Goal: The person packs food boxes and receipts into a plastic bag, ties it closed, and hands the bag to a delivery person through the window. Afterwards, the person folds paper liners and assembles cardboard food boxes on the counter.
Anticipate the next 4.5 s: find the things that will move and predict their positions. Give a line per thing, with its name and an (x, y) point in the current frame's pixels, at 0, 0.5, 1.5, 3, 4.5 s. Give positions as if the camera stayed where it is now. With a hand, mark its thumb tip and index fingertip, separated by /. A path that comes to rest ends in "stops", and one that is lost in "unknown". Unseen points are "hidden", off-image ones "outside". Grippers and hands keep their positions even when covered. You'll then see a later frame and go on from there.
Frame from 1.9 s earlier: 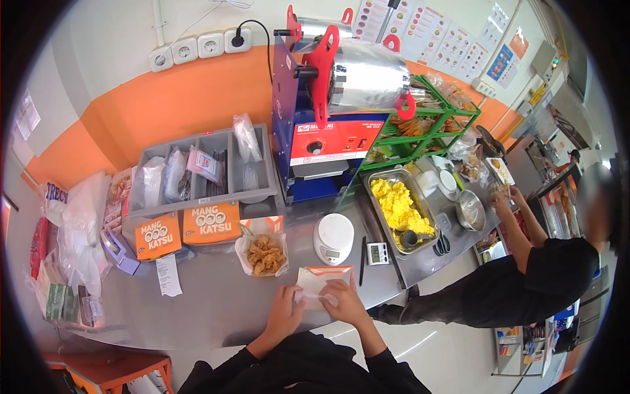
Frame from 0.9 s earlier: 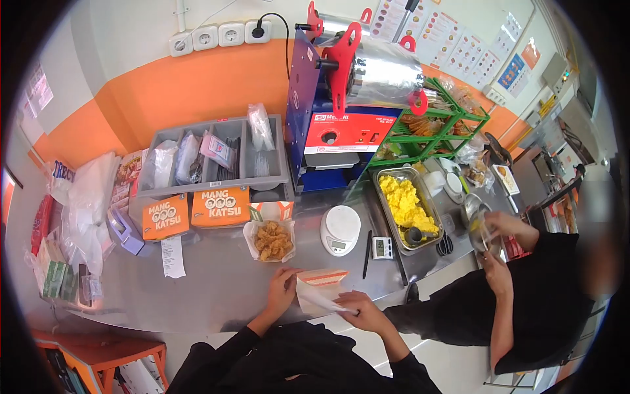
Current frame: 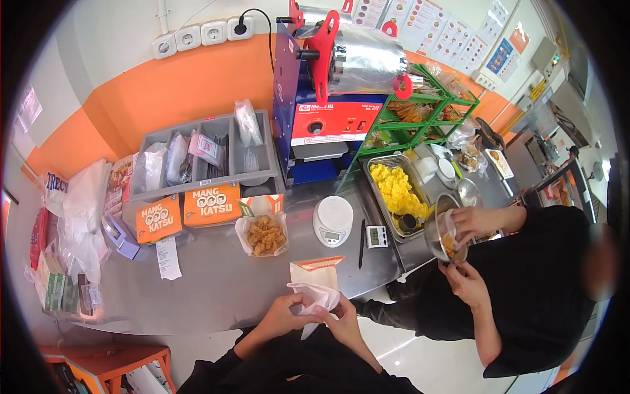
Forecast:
cream and orange cardboard food box: (315, 277) (315, 277) (315, 277) (321, 258) hidden
white paper liner: (315, 301) (308, 307) (320, 282) (318, 257) hidden
left hand: (316, 316)/(308, 311) (264, 291)/(270, 287) (294, 287)/(291, 277) (305, 261)/(303, 245) (188, 295)/(189, 292)
right hand: (315, 310)/(320, 298) (346, 305)/(340, 303) (358, 266)/(360, 271) (322, 273)/(321, 255) (255, 335)/(260, 332)

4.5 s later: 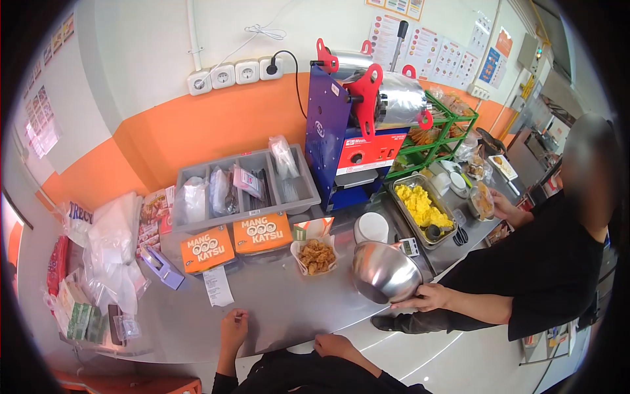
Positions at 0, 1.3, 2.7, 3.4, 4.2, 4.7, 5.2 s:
cream and orange cardboard food box: (315, 252) (317, 252) (314, 249) (305, 281) (301, 286) (302, 298) (300, 296)
left hand: (246, 317)/(246, 314) (297, 258)/(300, 249) (295, 220)/(290, 223) (289, 273)/(279, 260) (276, 300)/(279, 283) (286, 309)/(289, 313) (284, 307)/(287, 310)
right hand: (314, 347)/(318, 344) (338, 250)/(338, 242) (320, 220)/(329, 220) (318, 257)/(316, 254) (329, 287)/(316, 273) (319, 298)/(322, 290) (318, 299)/(320, 292)

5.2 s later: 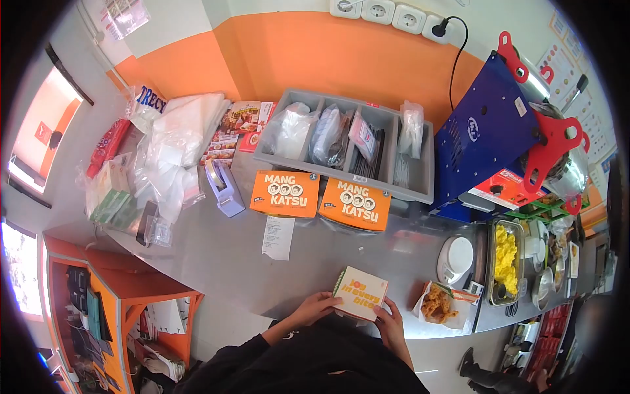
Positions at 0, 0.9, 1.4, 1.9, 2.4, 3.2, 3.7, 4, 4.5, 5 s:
left hand: (339, 298)/(338, 299) (336, 296)/(338, 299) (335, 295)/(340, 297) (333, 295)/(338, 296) (338, 296)/(360, 308) (340, 297)/(363, 311) (338, 298)/(360, 302) (340, 300)/(359, 304) (347, 298)/(346, 301) (345, 298)/(344, 301)
right hand: (377, 309)/(381, 298) (374, 309)/(378, 298) (375, 308)/(375, 299) (372, 309)/(374, 300) (375, 309)/(375, 300) (373, 309)/(374, 301) (374, 310)/(369, 310) (374, 310)/(368, 311) (368, 309)/(370, 304) (368, 311)/(374, 302)

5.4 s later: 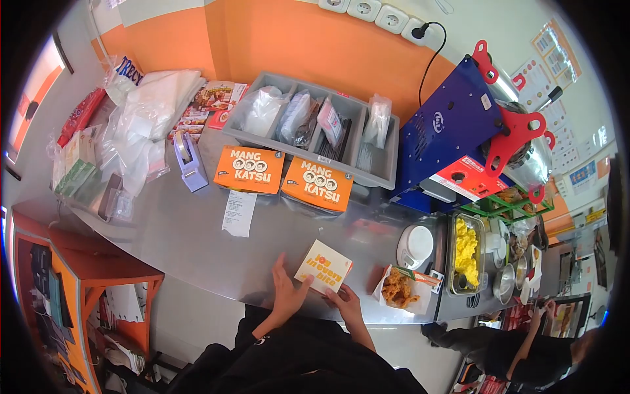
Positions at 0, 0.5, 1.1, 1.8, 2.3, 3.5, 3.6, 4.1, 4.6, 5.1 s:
cream and orange cardboard food box: (404, 291) (404, 291) (404, 291) (404, 291) (404, 291) (404, 291) (404, 291) (404, 291) (404, 290) (373, 296)
cream and orange cardboard food box: (324, 269) (325, 268) (320, 270) (163, 236) (117, 202) (149, 212) (171, 214) (338, 252) (383, 218) (383, 218)
white paper liner: (404, 295) (404, 295) (404, 295) (404, 295) (404, 295) (404, 295) (404, 295) (404, 295) (402, 293) (368, 299)
left hand: (303, 274)/(281, 255) (314, 281)/(303, 252) (315, 302)/(295, 257) (184, 265)/(124, 235) (132, 225)/(91, 204) (165, 276)/(88, 224) (188, 281)/(104, 226) (340, 273)/(325, 241) (383, 291)/(386, 275) (349, 301)/(355, 280)
right hand: (328, 291)/(332, 284) (332, 276)/(353, 262) (332, 273)/(332, 262) (195, 162)/(202, 163) (191, 180)/(198, 185) (166, 254)/(168, 211) (183, 249)/(188, 218) (429, 326)/(431, 328) (427, 293)/(420, 288) (381, 301)/(383, 293)

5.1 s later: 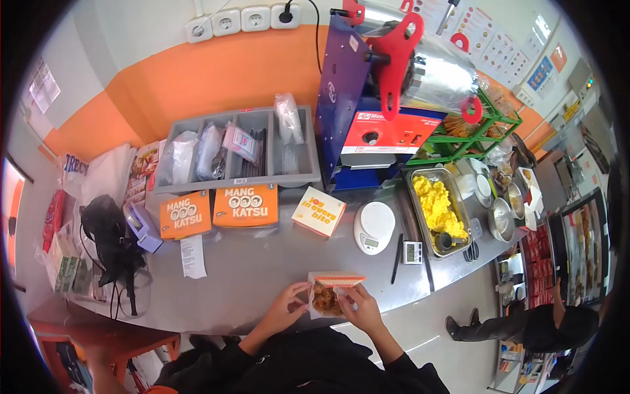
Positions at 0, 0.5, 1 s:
left hand: (307, 308)/(306, 285) (316, 310)/(316, 284) (326, 301)/(304, 270)
right hand: (342, 298)/(342, 289) (340, 312)/(336, 287) (325, 311)/(331, 283)

